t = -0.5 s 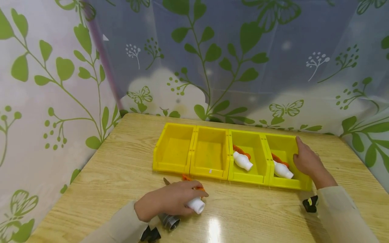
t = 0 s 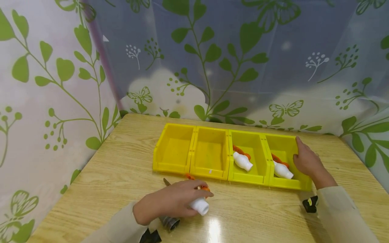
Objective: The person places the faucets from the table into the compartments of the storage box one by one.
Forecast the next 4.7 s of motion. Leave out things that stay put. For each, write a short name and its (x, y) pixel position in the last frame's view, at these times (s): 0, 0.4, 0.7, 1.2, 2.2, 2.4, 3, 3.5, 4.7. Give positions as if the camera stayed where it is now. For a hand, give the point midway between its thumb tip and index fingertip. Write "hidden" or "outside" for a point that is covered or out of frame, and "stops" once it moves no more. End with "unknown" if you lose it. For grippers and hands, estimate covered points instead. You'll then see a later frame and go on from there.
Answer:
white plastic faucet valve with orange handle: (198, 202) (199, 203) (199, 201) (200, 202) (200, 199) (200, 198) (201, 197) stops

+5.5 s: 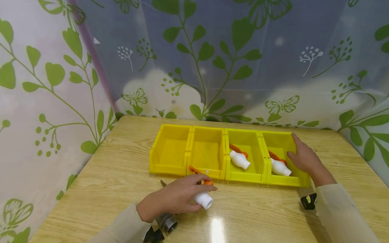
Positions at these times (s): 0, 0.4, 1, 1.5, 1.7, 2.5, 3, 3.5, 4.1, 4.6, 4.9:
white plastic faucet valve with orange handle: (201, 196) (203, 195) (206, 193) (208, 191) (209, 189) (209, 183) (208, 178) (209, 176) (208, 173) (207, 170) (207, 168)
left hand: (210, 194) (211, 193) (214, 191) (217, 189) (217, 187) (215, 183) (213, 182) (214, 182) (213, 178) (212, 174) (211, 172)

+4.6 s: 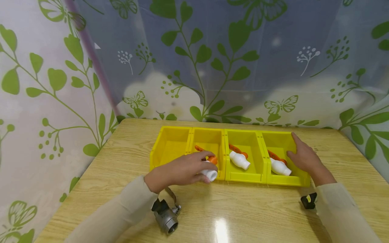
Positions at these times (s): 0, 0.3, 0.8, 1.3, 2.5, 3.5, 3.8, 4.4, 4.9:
white plastic faucet valve with orange handle: (207, 171) (206, 169) (206, 166) (208, 164) (212, 162) (211, 155) (211, 160) stops
left hand: (212, 175) (211, 172) (211, 169) (213, 167) (217, 166) (215, 157) (212, 155) (215, 161) (215, 160)

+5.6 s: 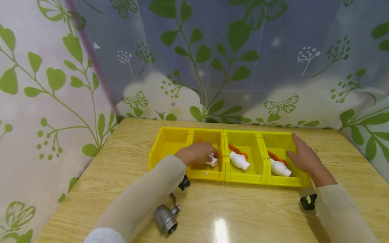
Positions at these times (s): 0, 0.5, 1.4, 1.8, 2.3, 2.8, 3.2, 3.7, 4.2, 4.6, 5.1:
left hand: (214, 158) (215, 159) (213, 162) (207, 161) (196, 160) (188, 165) (186, 175) (184, 194) (182, 206) (181, 214) (182, 216)

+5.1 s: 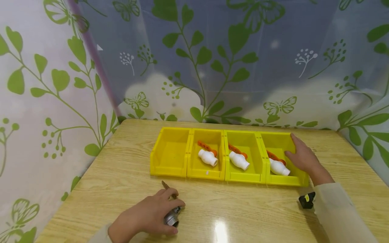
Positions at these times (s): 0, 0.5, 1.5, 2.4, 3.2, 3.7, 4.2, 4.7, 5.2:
gray metal faucet valve with lever handle: (170, 216) (171, 216) (170, 216) (166, 213) (165, 206) (163, 202) (163, 197) (163, 191) (163, 187)
left hand: (183, 214) (181, 218) (175, 220) (171, 217) (170, 209) (169, 206) (169, 200) (169, 194) (169, 191)

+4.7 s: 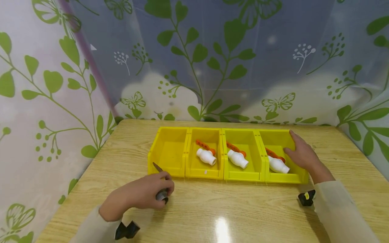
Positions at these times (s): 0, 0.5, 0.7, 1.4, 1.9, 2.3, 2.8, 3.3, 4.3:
gray metal faucet valve with lever handle: (160, 192) (160, 188) (160, 186) (161, 182) (163, 180) (163, 179) (165, 177) (166, 174) (167, 170)
left hand: (167, 195) (167, 191) (167, 190) (168, 186) (169, 184) (170, 182) (171, 179) (172, 177) (171, 173)

